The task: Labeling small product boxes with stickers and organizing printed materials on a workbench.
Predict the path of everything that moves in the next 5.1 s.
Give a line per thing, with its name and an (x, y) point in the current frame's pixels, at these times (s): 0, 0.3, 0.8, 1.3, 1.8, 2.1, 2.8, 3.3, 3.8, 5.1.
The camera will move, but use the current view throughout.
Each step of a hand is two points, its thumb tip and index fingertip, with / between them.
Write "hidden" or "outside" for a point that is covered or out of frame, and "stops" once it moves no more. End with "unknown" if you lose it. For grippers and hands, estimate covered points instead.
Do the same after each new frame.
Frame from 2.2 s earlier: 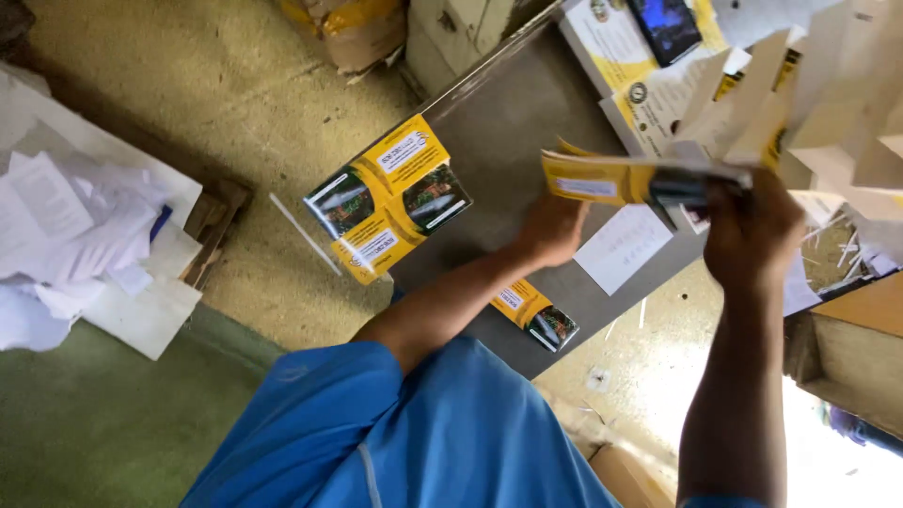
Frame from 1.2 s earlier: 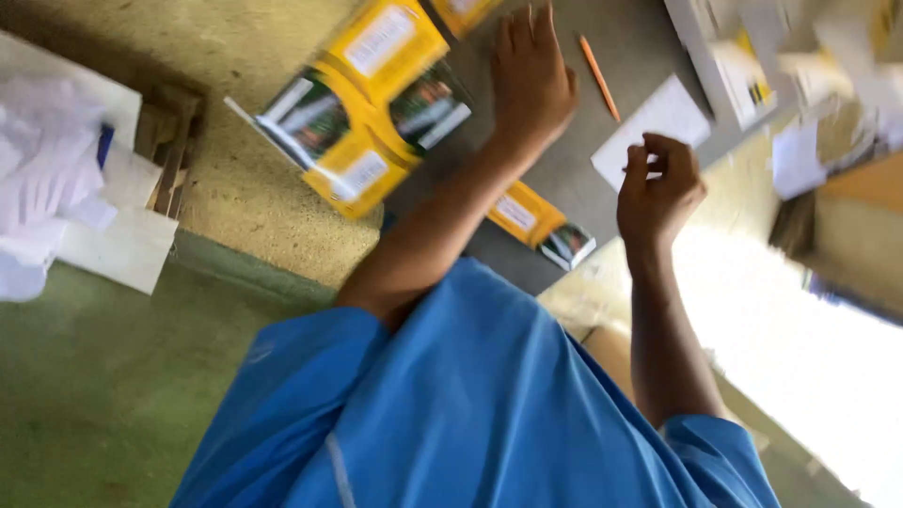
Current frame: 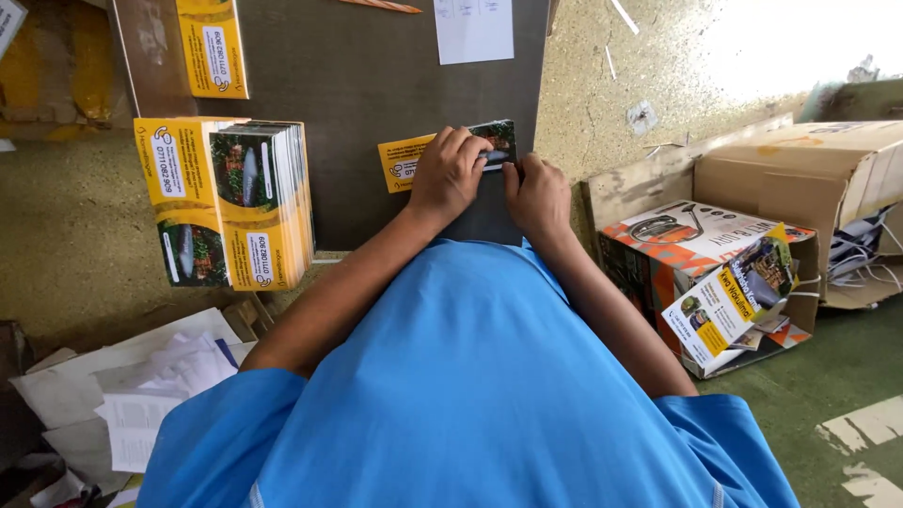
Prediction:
left hand: (484, 160)/(486, 151) (491, 149)/(486, 140) (496, 153)/(479, 145) (492, 148)/(478, 140) (481, 143)/(481, 148) (496, 151)/(478, 148) (469, 144)/(485, 144) (495, 150)/(480, 146) (472, 143)/(484, 142) (496, 146)/(480, 144)
right hand: (506, 164)/(521, 176) (490, 169)/(503, 174) (499, 177)/(507, 184) stops

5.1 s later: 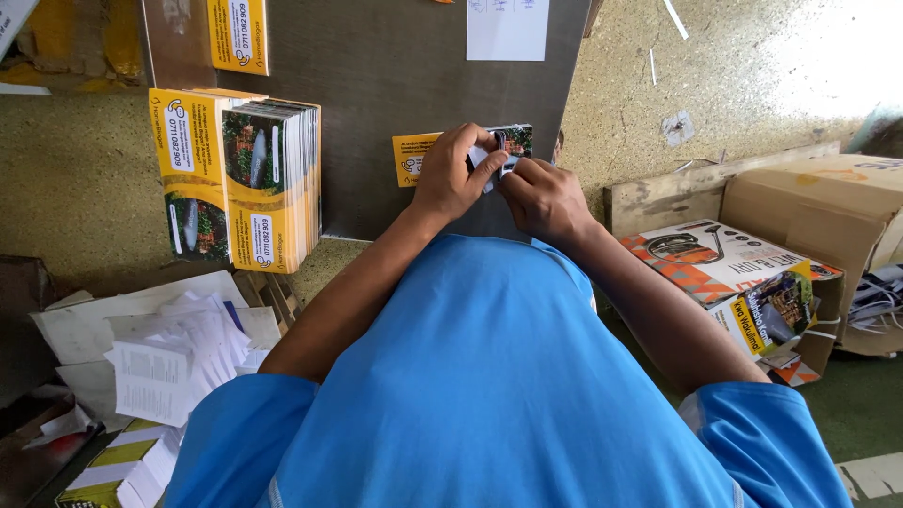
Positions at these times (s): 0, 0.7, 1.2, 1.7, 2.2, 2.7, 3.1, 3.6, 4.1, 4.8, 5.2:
bundle of yellow printed stickers: (461, 157) (463, 155) (461, 157) (461, 157) (461, 156) (461, 156) (474, 126) outside outside (236, 17) (236, 17)
left hand: (508, 155)/(493, 150) (482, 148)/(496, 145) (504, 151)/(492, 144) (484, 152)/(497, 147) (509, 151)/(492, 142) (504, 156)/(483, 101) (434, 157)/(415, 128) (289, 57)/(240, 77) (283, 37)/(212, 87) (351, 44)/(255, 50) (506, 164)/(503, 162)
right hand: (504, 182)/(513, 194) (503, 180)/(519, 184) (505, 179)/(513, 193) (500, 182)/(520, 183) (506, 182)/(514, 190) (506, 159)/(520, 150) (526, 106)/(527, 91) outside outside outside (542, 164)/(547, 158)

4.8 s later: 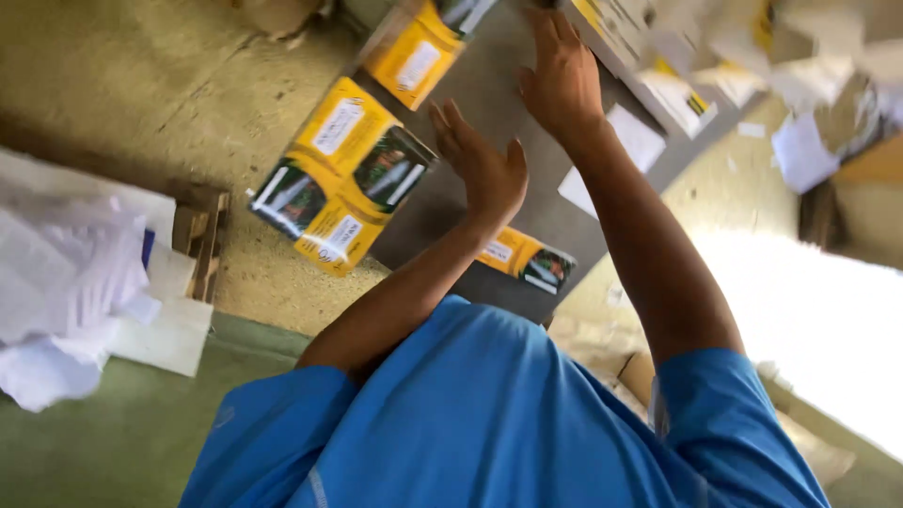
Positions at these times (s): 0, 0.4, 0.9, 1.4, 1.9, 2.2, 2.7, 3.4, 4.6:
left hand: (513, 142)/(448, 103) (553, 282)/(553, 279) (565, 287)/(568, 284) (559, 285)/(565, 281) (566, 273)/(576, 264) (574, 287)/(580, 254) (576, 284)/(581, 255) (572, 280)/(569, 272) (570, 272)/(571, 271)
right hand: (534, 77)/(526, 14) (577, 295)/(581, 293) (553, 311)/(571, 295) (559, 301)/(565, 296) (551, 286)/(559, 299) (547, 298)/(552, 299) (550, 297)/(554, 302) stops

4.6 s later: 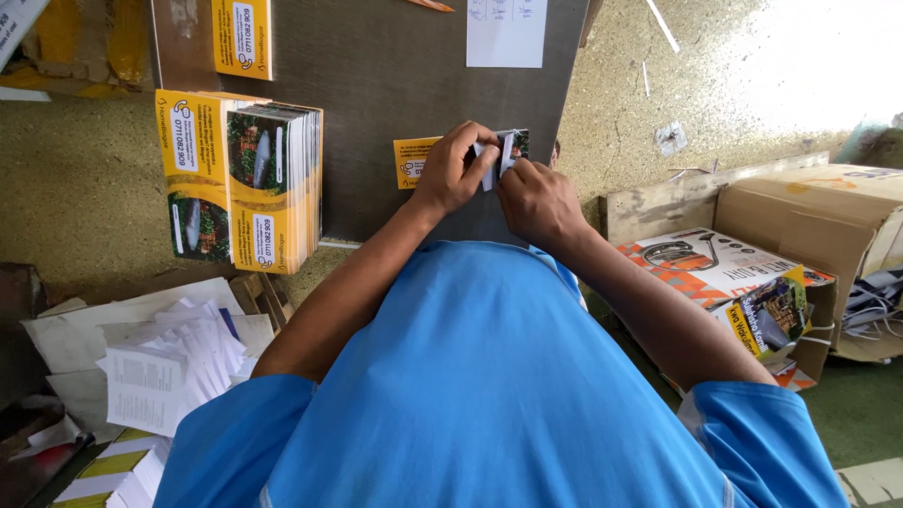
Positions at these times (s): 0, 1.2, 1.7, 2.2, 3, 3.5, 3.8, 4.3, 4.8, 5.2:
left hand: (494, 149)/(498, 147) (507, 154)/(495, 144) (503, 150)/(494, 144) (486, 147)/(503, 127) (501, 148)/(494, 133) (508, 153)/(493, 148) (505, 152)/(492, 147) (485, 144)/(498, 144) stops

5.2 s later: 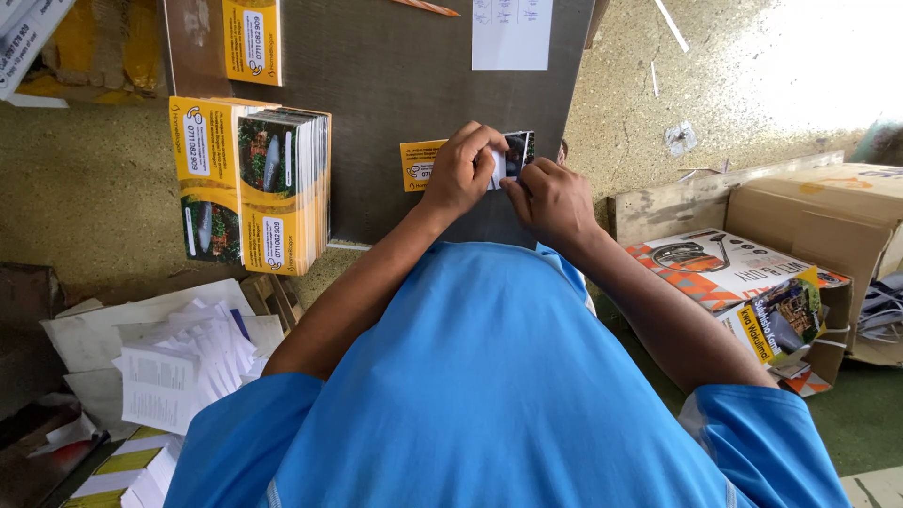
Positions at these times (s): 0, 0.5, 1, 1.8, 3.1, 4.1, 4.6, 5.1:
left hand: (488, 148)/(503, 147) (510, 149)/(497, 146) (491, 146)/(502, 145) (496, 147)/(497, 126) (491, 144)/(505, 145) (501, 143)/(506, 144) (517, 148)/(503, 142) (512, 148)/(502, 142)

